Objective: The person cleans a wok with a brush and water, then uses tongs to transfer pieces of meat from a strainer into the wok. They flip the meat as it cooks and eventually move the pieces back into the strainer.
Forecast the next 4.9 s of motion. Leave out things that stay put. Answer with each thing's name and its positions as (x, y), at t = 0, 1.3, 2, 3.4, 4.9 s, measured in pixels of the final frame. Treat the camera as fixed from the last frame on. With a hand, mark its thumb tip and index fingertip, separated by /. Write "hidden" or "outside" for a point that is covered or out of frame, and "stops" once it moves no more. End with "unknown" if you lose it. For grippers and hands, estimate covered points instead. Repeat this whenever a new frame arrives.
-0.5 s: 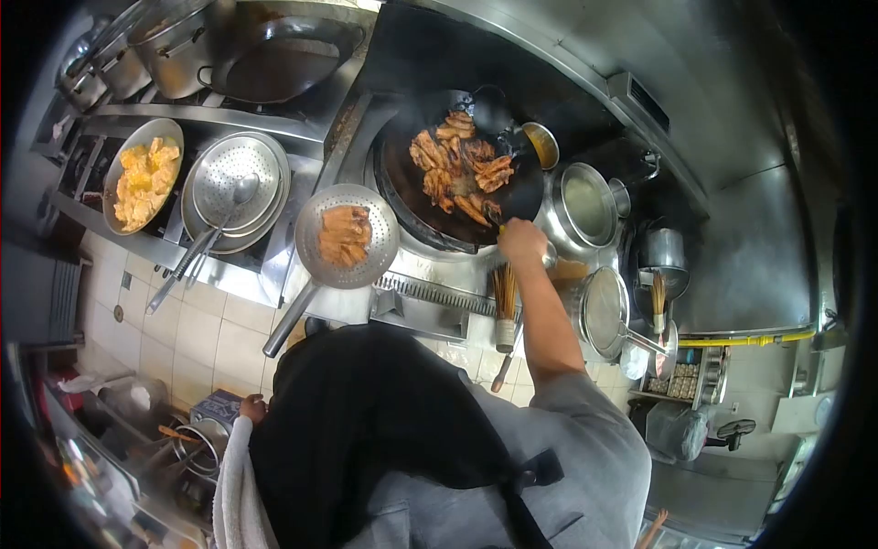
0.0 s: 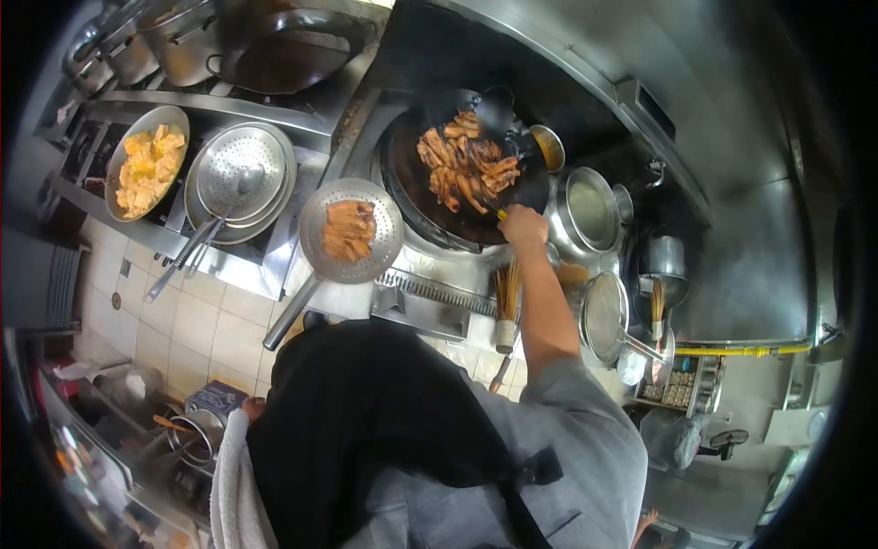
metal tongs with yellow grips: (494, 210) (529, 210) (519, 207) (531, 189) (490, 145)
right hand: (501, 219)/(513, 211) (537, 224)/(546, 216) (529, 221)/(532, 201) (542, 195)/(553, 187) (492, 147)/(505, 150)

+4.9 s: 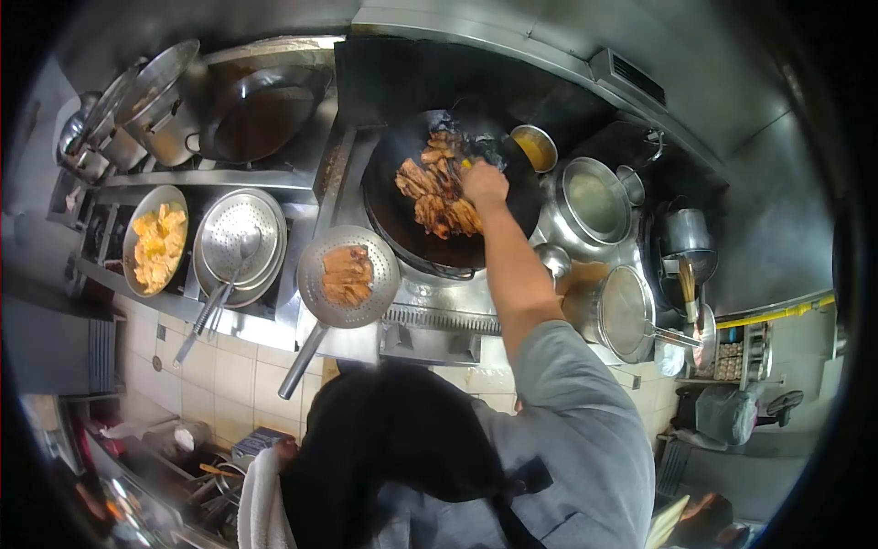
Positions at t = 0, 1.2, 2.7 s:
metal tongs with yellow grips: (464, 163) (447, 206) (441, 371)
dark browned meat slices: (438, 188) (456, 186) (463, 274)
left hand: (297, 438)/(296, 435) (290, 420)/(291, 407) (393, 415)/(409, 418)
right hand: (464, 166)/(481, 164) (452, 208)/(462, 201) (403, 453)/(423, 452)

